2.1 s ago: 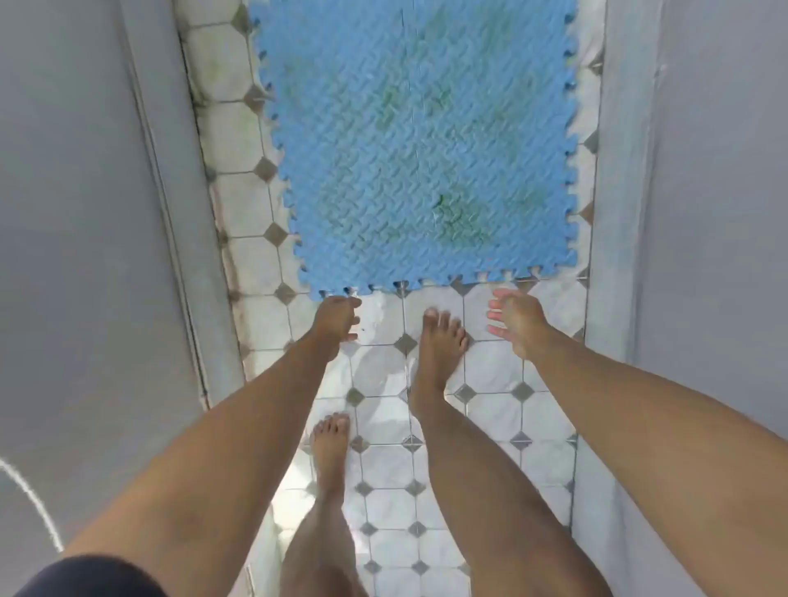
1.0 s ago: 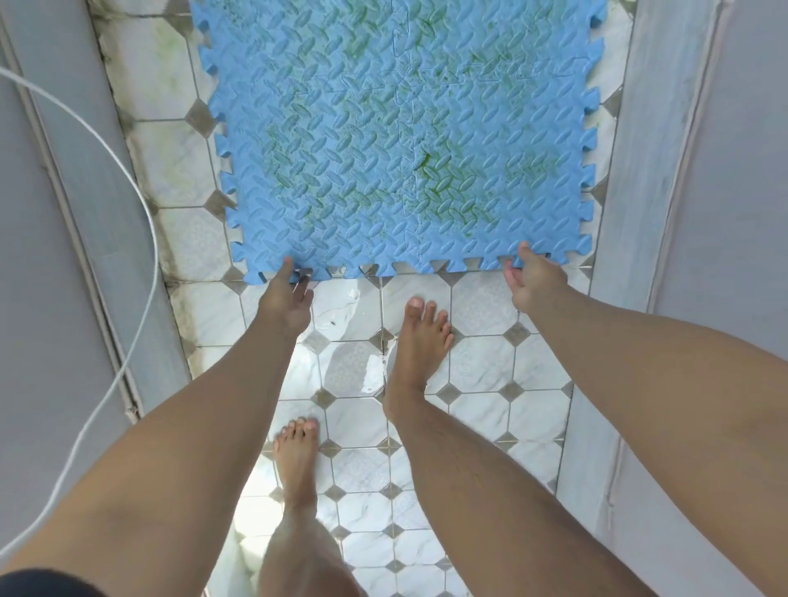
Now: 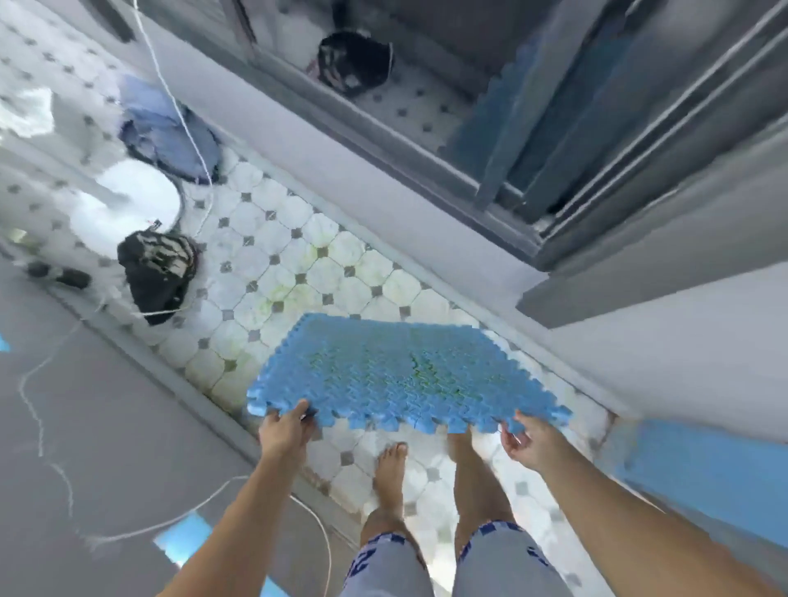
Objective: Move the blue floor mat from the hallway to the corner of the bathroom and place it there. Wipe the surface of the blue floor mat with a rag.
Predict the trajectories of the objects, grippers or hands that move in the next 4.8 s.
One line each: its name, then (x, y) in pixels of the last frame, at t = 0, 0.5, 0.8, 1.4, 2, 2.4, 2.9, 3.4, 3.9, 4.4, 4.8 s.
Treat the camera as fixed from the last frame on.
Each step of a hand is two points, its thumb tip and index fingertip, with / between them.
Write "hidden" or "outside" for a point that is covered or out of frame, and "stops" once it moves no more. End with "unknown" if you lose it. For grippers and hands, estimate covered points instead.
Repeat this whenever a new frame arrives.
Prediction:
blue foam floor mat: (404, 369) (565, 521) outside outside outside outside outside (596, 592) stops
left hand: (307, 406)/(299, 406) (559, 486)/(563, 466) outside/(691, 578) outside outside outside outside/(718, 595) outside unknown
right hand: (509, 413)/(514, 415) outside outside outside outside outside outside outside outside outside outside

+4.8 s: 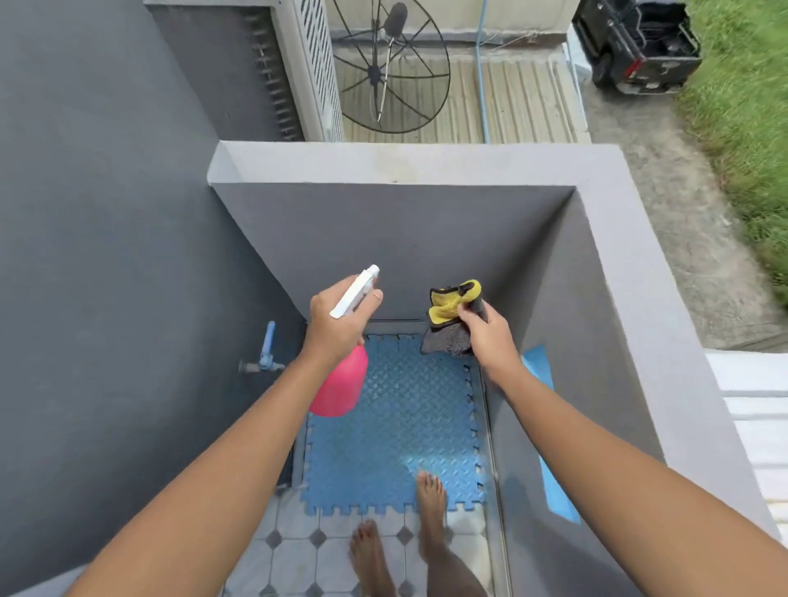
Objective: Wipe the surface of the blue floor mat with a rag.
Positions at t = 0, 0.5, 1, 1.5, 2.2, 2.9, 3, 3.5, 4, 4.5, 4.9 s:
pink spray bottle: (341, 369) (307, 538) (310, 522) (296, 530) (290, 544) (297, 531) (300, 527) (294, 524) (289, 527) (288, 523) (300, 502)
dark grey and yellow rag: (451, 318) (404, 437) (376, 407) (367, 398) (324, 496) (360, 488) (368, 446) (391, 400) (353, 497) (361, 435) (396, 461)
left hand: (373, 290)/(371, 297) (337, 473)/(328, 473) (337, 470)/(327, 483) (331, 482)/(322, 488) (311, 487)/(307, 489) (329, 483)/(320, 483) (337, 482)/(327, 484) (350, 489)/(334, 494) (330, 478)/(320, 480) (329, 478)/(321, 480) (354, 469)/(345, 472)
right hand: (456, 310)/(447, 306) (407, 434)/(402, 437) (379, 410)/(374, 406) (373, 404)/(369, 404) (335, 512)/(328, 506) (368, 501)/(363, 496) (372, 458)/(366, 450) (388, 414)/(386, 408) (365, 513)/(355, 510) (359, 459)/(351, 444) (409, 472)/(395, 470)

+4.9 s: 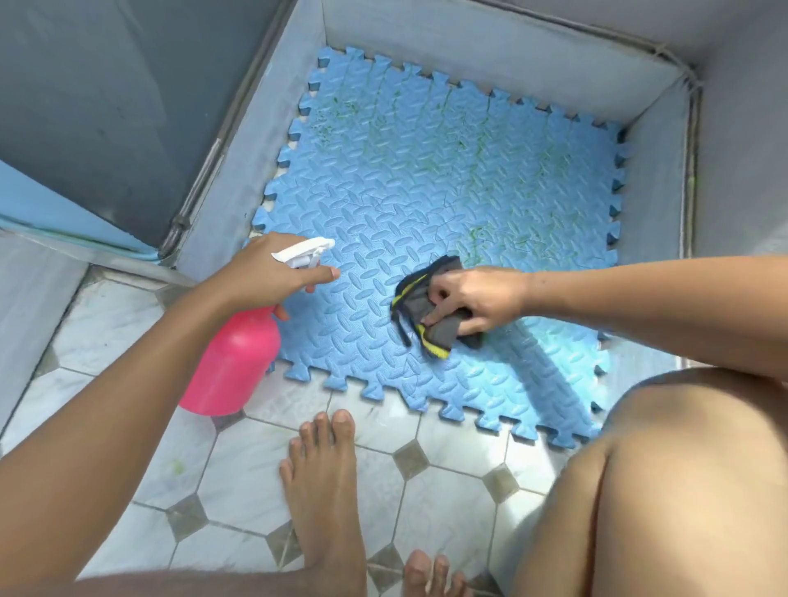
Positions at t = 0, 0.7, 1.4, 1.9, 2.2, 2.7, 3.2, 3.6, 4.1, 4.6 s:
pink spray bottle: (236, 353) (308, 315) (313, 315) (316, 322) (318, 318) (327, 318) (318, 314) (323, 315) (339, 279) (349, 227)
dark grey and yellow rag: (431, 308) (587, 211) (589, 215) (573, 234) (464, 358) (559, 251) (481, 387) (577, 255) (583, 225) (579, 186)
left hand: (340, 272)/(317, 277) (416, 243)/(370, 247) (429, 287)/(395, 277) (435, 294)/(399, 284) (441, 285)/(404, 283) (455, 295)/(417, 290) (432, 253)/(388, 252) (440, 254)/(393, 252) (435, 189)/(402, 206) (447, 146)/(404, 159)
right hand: (455, 332)/(426, 321) (569, 220)/(566, 218) (568, 222)/(585, 224) (560, 244)/(562, 223) (494, 395)/(473, 381) (536, 269)/(540, 258) (515, 416)/(503, 409) (556, 283)/(555, 272) (570, 244)/(583, 216) (541, 186)/(565, 173)

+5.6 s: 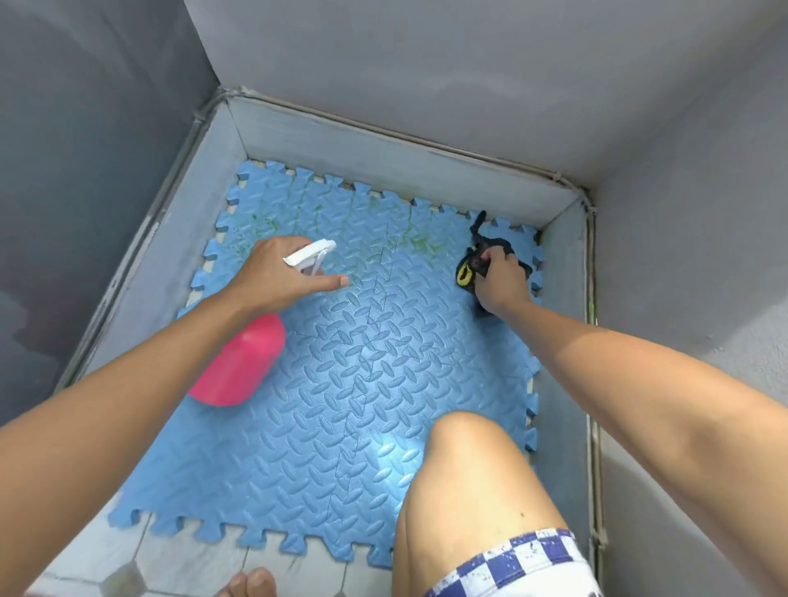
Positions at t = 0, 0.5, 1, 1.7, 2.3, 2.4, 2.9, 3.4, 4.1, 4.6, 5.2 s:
pink spray bottle: (241, 352) (244, 343) (237, 357) (216, 373) (150, 413) (145, 406) (142, 415) (144, 418) (144, 417) (149, 417) (160, 391)
dark grey and yellow rag: (488, 265) (354, 224) (486, 243) (514, 235) (285, 290) (263, 317) (356, 189) (295, 183) (296, 203) (305, 260) (263, 178)
left hand: (347, 274)/(303, 276) (335, 258)/(291, 262) (334, 274)/(283, 277) (298, 279)/(257, 282) (220, 293)/(177, 314) (215, 286)/(171, 307) (210, 289)/(161, 314) (206, 290)/(163, 314) (199, 288)/(165, 308) (205, 289)/(170, 306) (214, 272)/(189, 288)
right hand: (482, 277)/(488, 260) (347, 252)/(337, 234) (470, 263)/(467, 246) (514, 250)/(514, 234) (286, 324)/(275, 310) (278, 343)/(265, 336) (363, 201)/(352, 190) (286, 205)/(284, 187) (295, 233)/(279, 221) (349, 228)/(342, 206) (236, 201)/(242, 182)

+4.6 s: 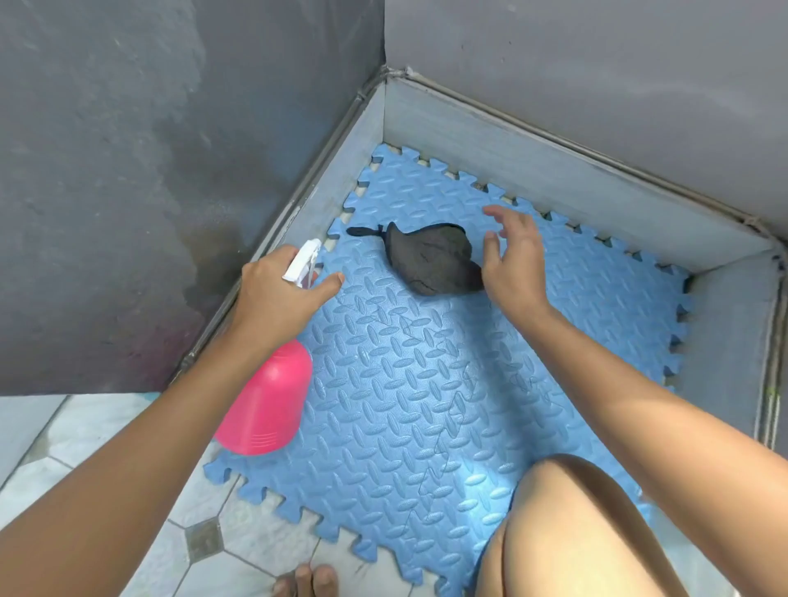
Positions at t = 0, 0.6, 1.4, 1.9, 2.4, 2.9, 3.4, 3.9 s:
pink spray bottle: (268, 390) (280, 366) (289, 384) (235, 444) (222, 451) (176, 527) (184, 526) (231, 450)
dark grey and yellow rag: (431, 259) (398, 164) (583, 240) (464, 204) (395, 267) (407, 195) (341, 388) (339, 331)
left hand: (339, 272)/(305, 284) (348, 256)/(324, 268) (383, 297)/(347, 297) (324, 325)/(281, 342) (311, 349)/(280, 346) (271, 407)/(235, 427) (257, 394)/(230, 413) (304, 328)/(265, 345)
right hand: (489, 235)/(485, 209) (368, 183)/(375, 165) (552, 251)/(573, 235) (441, 222)/(450, 203) (403, 296)/(392, 273) (389, 217)/(390, 197) (359, 416)/(336, 407) (334, 369)/(315, 349)

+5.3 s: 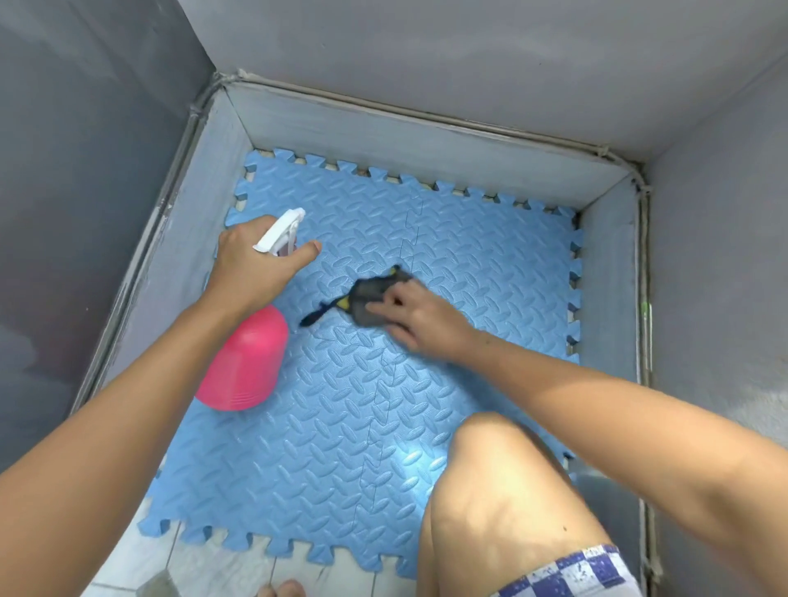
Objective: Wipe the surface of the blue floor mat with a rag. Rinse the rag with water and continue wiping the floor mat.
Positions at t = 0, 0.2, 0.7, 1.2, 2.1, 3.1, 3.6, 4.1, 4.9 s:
pink spray bottle: (245, 351) (250, 350) (208, 385) (197, 401) outside outside outside stops
dark grey and yellow rag: (373, 299) (543, 218) (427, 192) (404, 265) (203, 371) (198, 382) (215, 406) outside outside
left hand: (317, 240)/(281, 257) (320, 236)/(283, 254) (273, 260)/(240, 291) (262, 270)/(246, 287) (13, 550)/(68, 540) outside (17, 444)/(22, 452) unknown
right hand: (385, 323)/(369, 307) (523, 238)/(534, 220) (405, 208)/(412, 198) (408, 289)/(399, 269) (201, 409)/(190, 387) (193, 423)/(180, 391) (179, 380)/(181, 379) unknown

